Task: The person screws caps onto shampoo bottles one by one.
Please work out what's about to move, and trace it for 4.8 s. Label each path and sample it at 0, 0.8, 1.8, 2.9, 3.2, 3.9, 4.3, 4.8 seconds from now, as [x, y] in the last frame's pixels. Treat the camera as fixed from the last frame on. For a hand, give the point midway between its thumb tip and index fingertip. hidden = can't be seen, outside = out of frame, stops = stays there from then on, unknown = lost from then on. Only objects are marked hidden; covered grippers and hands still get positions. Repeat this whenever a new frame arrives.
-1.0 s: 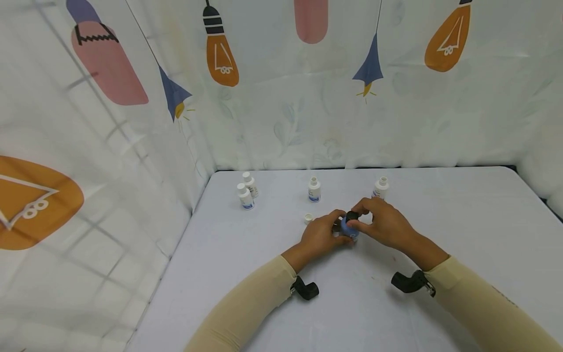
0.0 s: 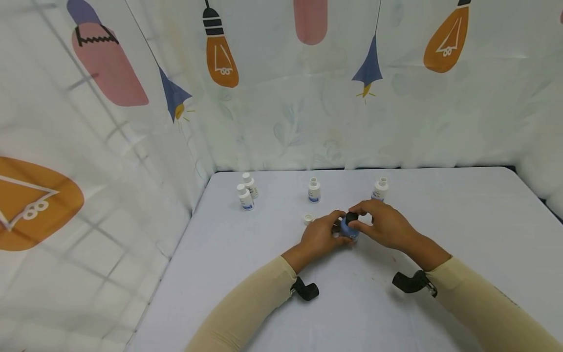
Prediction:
blue shampoo bottle: [348, 230] [349, 230] [348, 229] [348, 229] [349, 226] [348, 211] [347, 203] [346, 197]
black bottle cap: [351, 217] [351, 218] [351, 217] [352, 216] [352, 215] [349, 200] [348, 191] [348, 186]
left hand: [344, 230] [344, 231] [344, 231] [344, 231] [345, 227] [341, 212] [340, 203] [339, 198]
right hand: [343, 222] [343, 220] [341, 221] [343, 220] [348, 217] [357, 213] stops

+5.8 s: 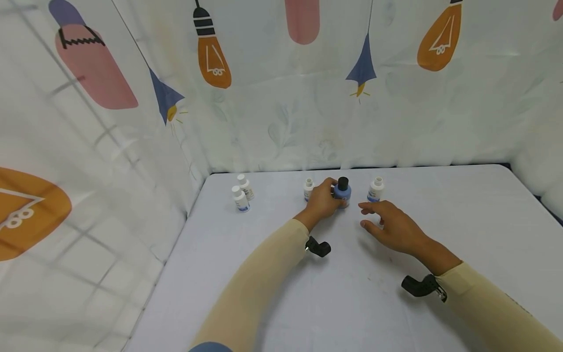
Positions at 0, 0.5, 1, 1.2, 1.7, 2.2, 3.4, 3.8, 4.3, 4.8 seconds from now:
left hand: [335, 194] [334, 193] [328, 198] [323, 198] [311, 196] [291, 193] [300, 189] [302, 190] stops
right hand: [354, 217] [353, 217] [351, 218] [349, 219] [336, 218] [324, 217] [301, 222] [298, 222] [295, 222] [300, 223]

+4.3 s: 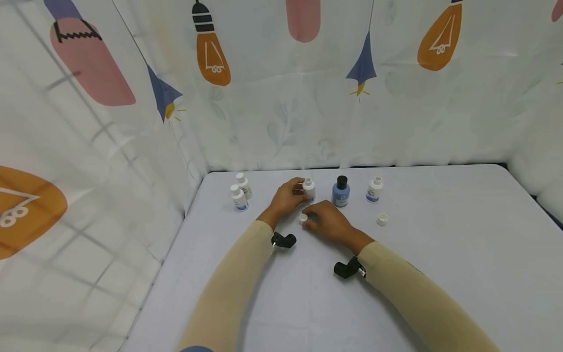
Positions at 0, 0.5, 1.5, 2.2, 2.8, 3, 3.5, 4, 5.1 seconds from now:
small white shampoo bottle: [309, 191] [309, 194] [310, 214] [315, 225] stops
white bottle cap: [303, 219] [308, 218] [322, 223] [330, 223] [328, 218] [326, 216] [324, 214] [324, 212] [315, 211]
left hand: [301, 190] [301, 192] [304, 213] [308, 227] stops
right hand: [294, 222] [299, 222] [315, 227] [323, 227] [319, 223] [317, 221] [315, 220] [313, 215] [303, 215]

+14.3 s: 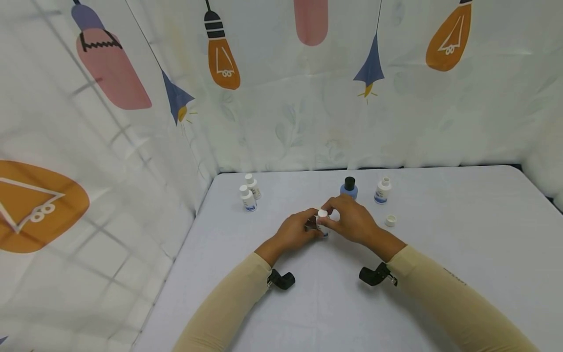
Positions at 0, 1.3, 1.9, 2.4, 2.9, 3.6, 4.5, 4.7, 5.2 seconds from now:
small white shampoo bottle: [322, 226] [323, 226] [322, 226] [323, 226] [323, 224] [317, 209] [315, 196] stops
white bottle cap: [322, 213] [323, 213] [322, 214] [323, 214] [324, 212] [316, 198] [314, 184] stops
left hand: [317, 227] [316, 227] [316, 227] [316, 226] [316, 226] [309, 211] [307, 197] stops
right hand: [313, 220] [314, 218] [314, 217] [314, 218] [317, 216] [337, 216] [362, 217] [366, 217] [375, 218]

